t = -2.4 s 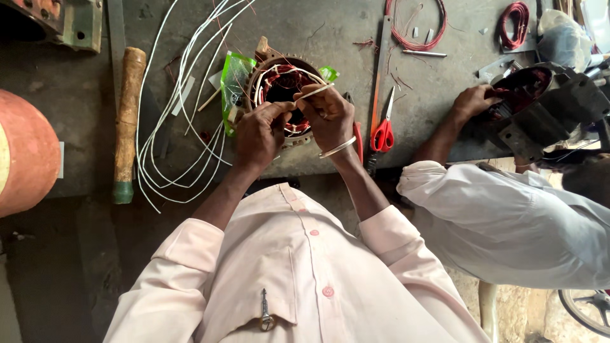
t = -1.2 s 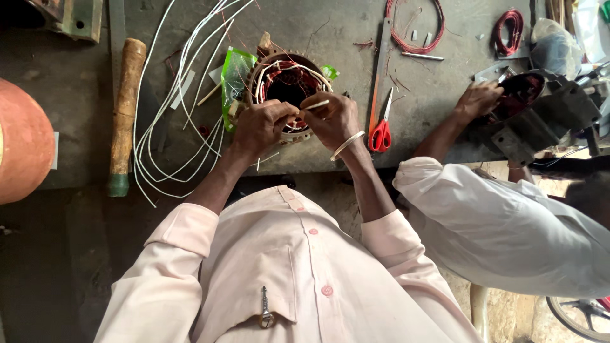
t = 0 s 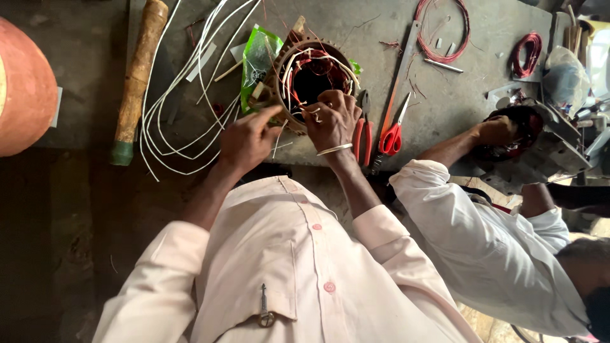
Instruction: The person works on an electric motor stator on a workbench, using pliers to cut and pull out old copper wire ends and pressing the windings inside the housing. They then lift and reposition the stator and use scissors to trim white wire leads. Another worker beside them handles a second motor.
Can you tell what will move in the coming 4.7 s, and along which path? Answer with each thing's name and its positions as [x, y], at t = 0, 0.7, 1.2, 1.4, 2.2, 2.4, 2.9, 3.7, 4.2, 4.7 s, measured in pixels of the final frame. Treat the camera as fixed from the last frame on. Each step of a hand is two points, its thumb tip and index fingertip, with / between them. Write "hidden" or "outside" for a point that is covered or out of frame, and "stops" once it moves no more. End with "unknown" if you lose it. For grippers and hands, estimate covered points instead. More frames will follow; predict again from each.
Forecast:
red-handled scissors: [394, 131] [394, 131] [394, 131] [394, 131] [400, 124] [399, 124] [405, 146] [364, 156] [361, 154] [390, 134]
short white insulation sleeve: [311, 112] [298, 110] [298, 114] hidden hidden hidden hidden hidden hidden hidden
left hand: [280, 127]/[278, 106] [300, 138]/[294, 106] [294, 130]/[290, 110] [260, 131]/[259, 119] [312, 109]/[308, 105] [308, 114]/[303, 110] [325, 120]/[323, 108] [352, 119]/[356, 112] [354, 125]/[355, 122] [355, 125]/[359, 120]
right hand: [305, 114]/[309, 110] [303, 114]/[302, 109] [304, 120]/[307, 105] [350, 138]/[355, 126] [387, 127]/[403, 114] [386, 126]/[411, 114] [412, 134]/[410, 131] [365, 135]/[356, 134] [354, 124]/[361, 140] [374, 127]/[387, 133]

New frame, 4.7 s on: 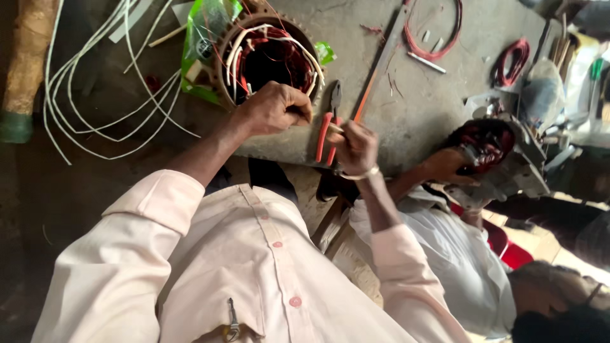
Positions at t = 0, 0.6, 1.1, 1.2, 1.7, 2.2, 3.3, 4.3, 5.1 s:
red-handled scissors: [343, 138] [378, 86] [385, 102] [396, 133] [302, 182] [328, 157] [331, 175] [307, 172] [380, 109]
left hand: [306, 122]/[311, 117] [304, 119]/[313, 116] [311, 125]/[317, 121] [311, 124]/[319, 119] [307, 129]/[307, 126] [308, 128]/[310, 124] [312, 125]/[311, 120] [318, 123]/[317, 117] [325, 120]/[320, 117]
right hand: [328, 127]/[342, 135] [312, 139]/[332, 111] [311, 148]/[333, 132] [327, 153]/[352, 148] [343, 130]/[323, 151] [317, 148]/[327, 136] [345, 128]/[338, 143] [324, 119]/[313, 126] [314, 143]/[333, 124]

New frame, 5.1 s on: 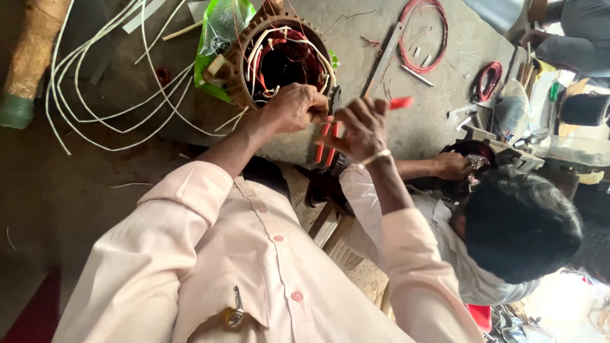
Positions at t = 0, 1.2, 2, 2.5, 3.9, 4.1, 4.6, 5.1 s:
red-handled scissors: [389, 106] [304, 168] [312, 187] [309, 190] [385, 98] [405, 95] [331, 185] [304, 169]
left hand: [331, 118]/[325, 115] [321, 115]/[323, 113] [312, 123]/[312, 120] [312, 123]/[311, 120] [311, 119]/[316, 118] [314, 120]/[316, 119] stops
right hand: [318, 140]/[337, 122] [330, 118]/[319, 140] [324, 153]/[325, 140] [331, 151]/[330, 141] [314, 132]/[329, 119] [331, 138]/[350, 131] [331, 132]/[325, 129] [329, 123]/[312, 128]

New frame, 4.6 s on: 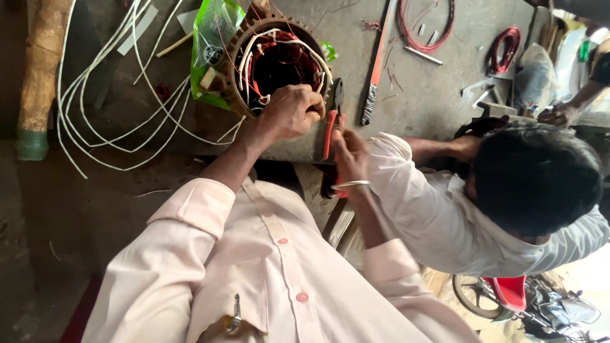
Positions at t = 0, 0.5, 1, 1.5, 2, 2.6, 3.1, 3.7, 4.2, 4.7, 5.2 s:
red-handled scissors: [340, 181] [312, 166] [326, 168] [330, 171] [309, 182] [319, 131] [379, 107] [383, 134] [334, 133] [331, 126] [313, 171]
left hand: [319, 114]/[321, 112] [319, 119]/[318, 114] [318, 115]/[320, 113] [323, 118]/[324, 114] [313, 114]/[314, 110] [307, 115]/[309, 110] [308, 119]/[311, 113] [309, 115]/[312, 110] [307, 116]/[309, 109] [311, 116]/[312, 111] [304, 109]/[308, 110]
right hand: [336, 127]/[330, 125] [334, 118]/[317, 124] [331, 118]/[329, 123] [331, 121]/[333, 128] [320, 139]/[306, 142] [308, 123]/[308, 121] [318, 138]/[336, 127] [335, 135]/[350, 126] [317, 120]/[320, 122] [313, 116]/[324, 127] [319, 109]/[307, 119]

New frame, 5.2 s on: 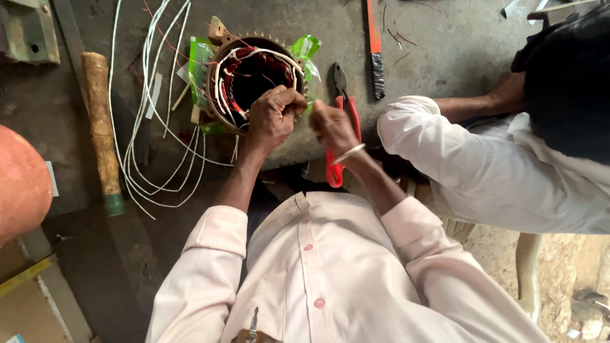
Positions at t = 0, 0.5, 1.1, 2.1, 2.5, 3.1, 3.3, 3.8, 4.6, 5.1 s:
red-handled scissors: [333, 160] [373, 106] [370, 48] [349, 162] [317, 160] [315, 168] [318, 175] [320, 164] [368, 70] [389, 92]
right hand: [318, 97]/[310, 111] [324, 118]/[334, 102] [320, 120]/[329, 93] [341, 103]/[329, 119] [309, 121]/[305, 102] [318, 121]/[311, 113] [323, 131]/[319, 125] [321, 112]/[319, 122] [316, 119]/[330, 110] [334, 116]/[343, 107]

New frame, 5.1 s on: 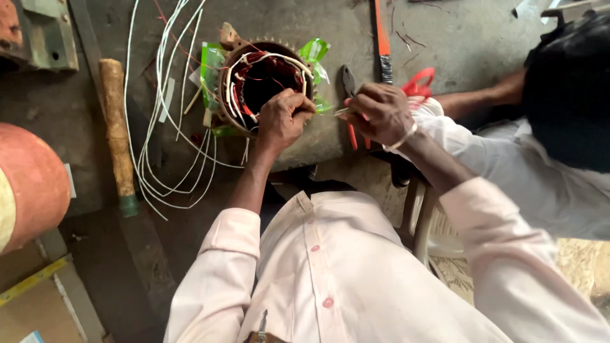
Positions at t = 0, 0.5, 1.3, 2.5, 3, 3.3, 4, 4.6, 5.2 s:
red-handled scissors: [398, 95] [321, 132] [349, 165] [382, 59] [328, 168] [320, 168] [352, 171] [344, 123] [364, 160]
left hand: [309, 113]/[312, 108] [311, 109]/[312, 104] [311, 107]/[309, 104] [310, 109]/[311, 105] [310, 105]/[307, 103] [307, 109]/[304, 106] [307, 108]/[305, 105] [311, 110]/[306, 107] [308, 140]/[308, 127]
right hand: [344, 119]/[353, 110] [310, 127]/[319, 124] [333, 115]/[330, 129] [320, 119]/[330, 101] [317, 133]/[316, 105] [316, 122]/[309, 101] [335, 124]/[334, 112] [310, 118]/[316, 112] [376, 117]/[369, 115]

